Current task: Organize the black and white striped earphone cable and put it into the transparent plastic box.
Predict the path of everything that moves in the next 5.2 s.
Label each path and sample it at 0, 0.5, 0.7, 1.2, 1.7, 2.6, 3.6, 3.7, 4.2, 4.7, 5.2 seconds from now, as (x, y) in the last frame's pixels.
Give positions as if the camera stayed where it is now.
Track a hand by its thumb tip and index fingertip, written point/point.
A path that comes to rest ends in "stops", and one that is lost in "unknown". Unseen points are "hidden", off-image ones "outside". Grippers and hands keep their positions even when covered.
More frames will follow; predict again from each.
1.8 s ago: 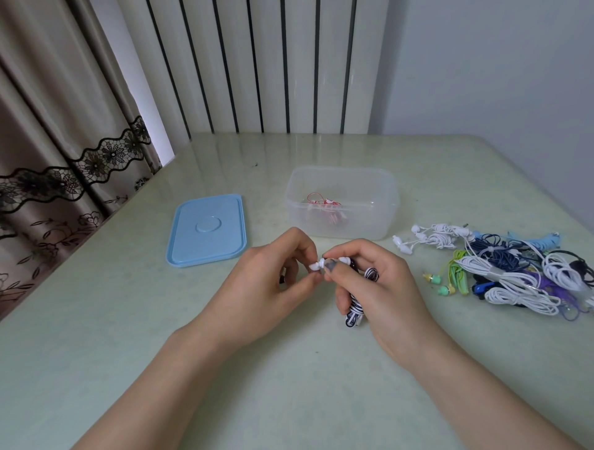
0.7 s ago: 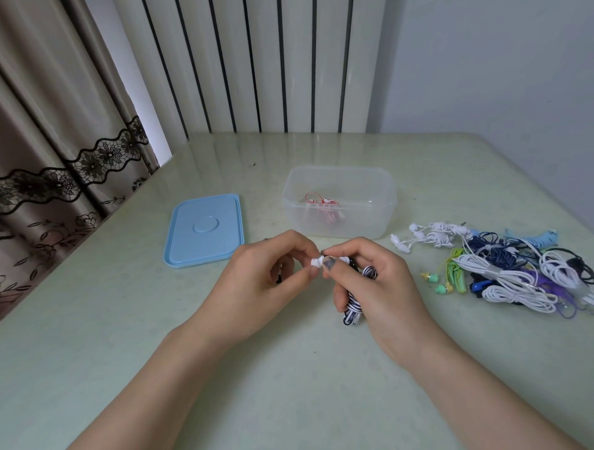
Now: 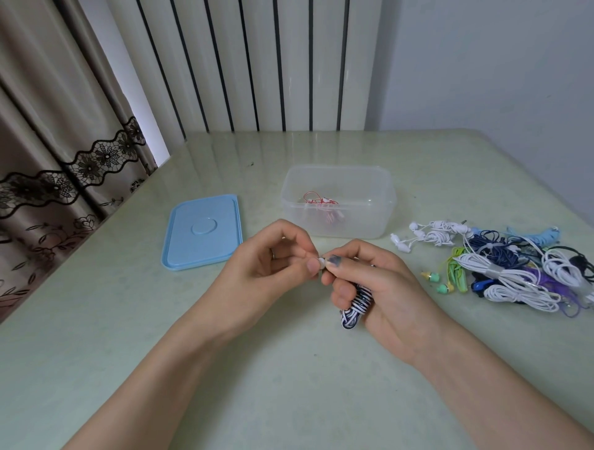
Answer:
black and white striped earphones: (356, 303) (356, 304) (355, 302) (355, 311) (353, 307) (356, 308) (358, 274) (358, 254) (338, 179) (297, 188) (298, 191)
left hand: (315, 261)/(308, 257) (328, 253)/(322, 261) (326, 254)/(321, 257) (329, 256)/(319, 262) (321, 252)/(319, 249) (329, 257)/(323, 262) (322, 237)/(321, 240) (321, 218)/(323, 221) (275, 165)/(278, 163) (279, 180)/(282, 189) (298, 171)/(291, 178)
right hand: (326, 266)/(328, 268) (336, 255)/(334, 260) (335, 252)/(329, 255) (333, 256)/(326, 261) (331, 253)/(330, 258) (336, 253)/(342, 261) (355, 245)/(321, 242) (364, 229)/(324, 224) (325, 174)/(328, 169) (316, 180)/(313, 186) (388, 166)/(382, 174)

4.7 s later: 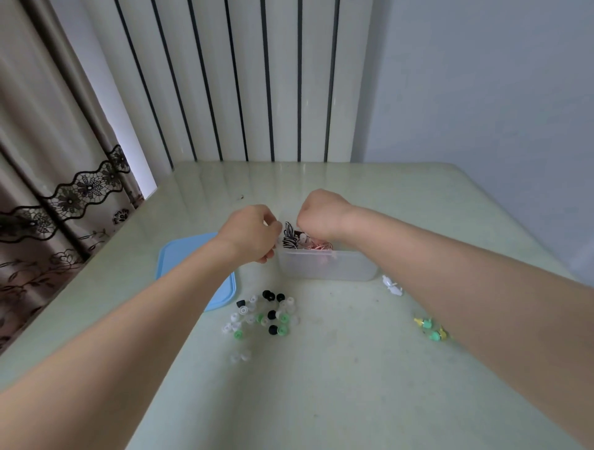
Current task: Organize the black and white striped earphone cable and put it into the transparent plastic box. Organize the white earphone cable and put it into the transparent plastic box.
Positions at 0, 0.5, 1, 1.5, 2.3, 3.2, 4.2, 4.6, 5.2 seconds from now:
small white coiled earphones: (440, 277) (440, 277) (422, 282) (407, 286) (374, 342) (339, 329) (320, 326) (321, 338) (324, 335)
small white coiled earphones: (393, 286) (393, 286) (393, 286) (398, 300) (381, 397) (335, 381) stops
translucent white ear tip: (235, 359) (235, 359) hidden hidden hidden hidden (246, 349) (257, 336) (298, 332)
left hand: (272, 222)/(275, 230) (294, 220)/(287, 226) (314, 321)/(308, 320) (317, 325)/(307, 323) (299, 310)/(325, 313) (314, 306)/(322, 311) (240, 355)/(242, 351) (255, 341)/(255, 346) (296, 338)/(292, 340)
right hand: (310, 223)/(306, 230) (380, 215)/(374, 220) (399, 293)/(388, 294) (393, 298)/(387, 273) (349, 343)/(353, 338) (335, 337)/(341, 321) (311, 319)/(305, 300) (307, 326)/(308, 328) (313, 325)/(304, 325)

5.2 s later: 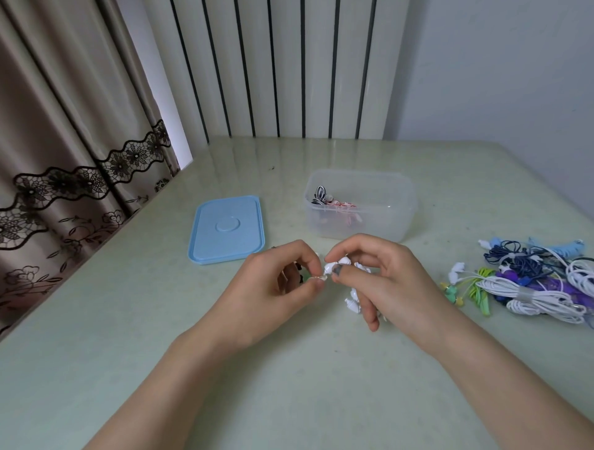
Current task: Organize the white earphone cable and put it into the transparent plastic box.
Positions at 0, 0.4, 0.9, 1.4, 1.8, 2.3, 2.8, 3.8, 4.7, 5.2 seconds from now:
small white coiled earphones: (349, 265) (351, 266) (354, 263) (381, 282) (380, 285) (384, 285) (384, 296) (372, 295) (376, 286) (376, 280)
translucent white ear tip: (323, 277) (320, 271) (325, 266) (330, 259) (330, 263) (331, 263) hidden hidden hidden hidden
translucent white ear tip: hidden (318, 304) (318, 304) (318, 304) (318, 304) (318, 304) (321, 288) (326, 257) (336, 256) (338, 255)
left hand: (321, 280)/(317, 280) (324, 275)/(318, 271) (321, 270)/(328, 265) (328, 262)/(334, 259) (325, 263)/(336, 260) (311, 288)/(317, 282) (319, 302)/(324, 305) (322, 265)/(323, 261) (326, 260)/(333, 258) (330, 258)/(336, 259)
right hand: (338, 267)/(330, 264) (336, 267)/(335, 268) (336, 263)/(338, 264) (342, 261)/(340, 255) (341, 266)/(341, 257) (344, 254)/(343, 257) (347, 254)/(336, 254) (340, 255)/(335, 257) (341, 256)/(345, 260) (347, 257)/(354, 261)

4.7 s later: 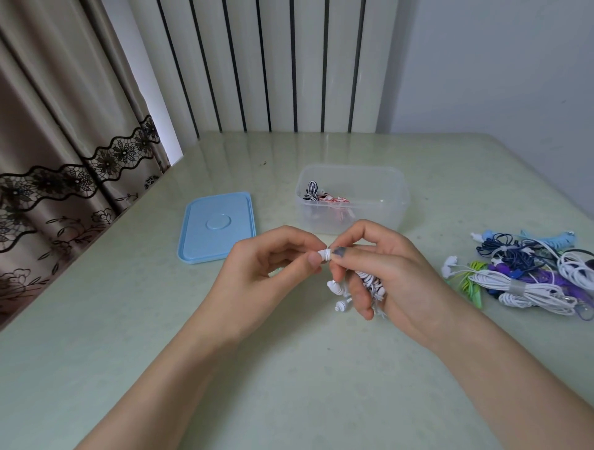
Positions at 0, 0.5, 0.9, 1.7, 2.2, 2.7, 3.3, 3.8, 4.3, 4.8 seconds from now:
small white coiled earphones: (368, 282) (369, 277) (367, 275) (383, 180) (359, 195) (351, 200) stops
small white coiled earphones: (347, 303) (347, 303) (347, 303) (347, 303) (347, 303) (376, 299) (359, 278) (357, 271) stops
left hand: (317, 257)/(325, 255) (321, 255)/(327, 256) (317, 247)/(323, 245) (346, 160)/(350, 158) (339, 185)/(342, 192) (297, 231)/(313, 231) (284, 257)/(292, 255) (295, 264)/(299, 261) (292, 247)/(295, 254) (297, 258)/(305, 256)
right hand: (332, 253)/(337, 257) (339, 254)/(346, 258) (333, 248)/(332, 252) (371, 166)/(362, 139) (371, 180)/(357, 179) (365, 315)/(354, 292) (341, 264)/(341, 259) (337, 260)/(330, 257) (340, 253)/(331, 248) (338, 253)/(329, 248)

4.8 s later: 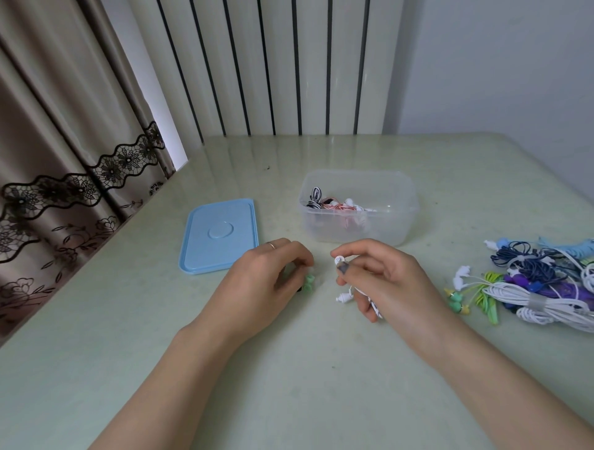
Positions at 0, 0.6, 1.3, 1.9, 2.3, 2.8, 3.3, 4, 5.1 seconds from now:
small white coiled earphones: (364, 295) (366, 294) (367, 293) (369, 294) (374, 294) (377, 292) (379, 285) (364, 290) (366, 288)
left hand: (300, 269)/(308, 268) (298, 256)/(310, 259) (326, 259)/(327, 259) (329, 263)/(333, 258) (326, 265)/(332, 261) (318, 263)/(325, 254) (340, 283)/(338, 281) (333, 269)/(324, 263) (303, 260)/(305, 260)
right hand: (342, 265)/(333, 260) (348, 266)/(335, 260) (344, 262)/(350, 259) (338, 262)/(348, 259) (341, 267)/(347, 266) (344, 268)/(347, 264) (351, 255)/(338, 232) (338, 259)/(353, 261) (344, 260)/(338, 252)

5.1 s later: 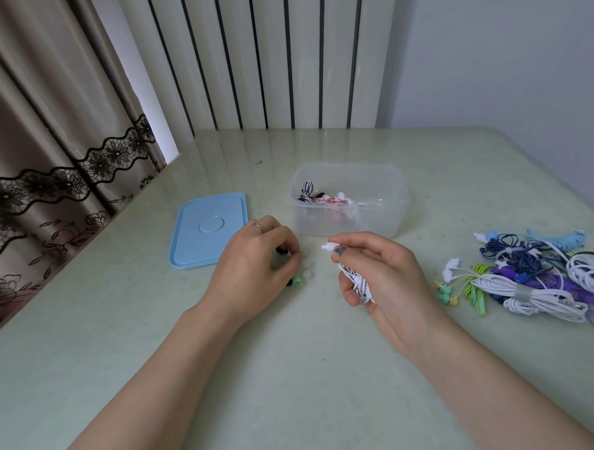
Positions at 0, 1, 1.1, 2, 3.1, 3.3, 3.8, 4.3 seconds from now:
small white coiled earphones: (356, 280) (356, 274) (355, 274) (376, 283) (340, 195) (318, 192) (327, 202) (338, 215)
green earphones: (473, 289) (473, 289) (473, 289) (473, 289) (473, 289) (473, 289) (473, 289) (485, 305)
left hand: (294, 253)/(296, 254) (312, 241)/(322, 247) (309, 243)/(318, 248) (331, 261)/(335, 258) (309, 172)/(312, 172) (302, 183)/(304, 191) (320, 187)/(314, 194) (319, 274)/(317, 255)
right hand: (335, 252)/(328, 245) (335, 249)/(334, 247) (338, 249)/(336, 249) (341, 258)/(344, 256) (341, 170)/(338, 168) (331, 182)/(316, 187) (424, 210)/(419, 222) (471, 264)/(463, 266)

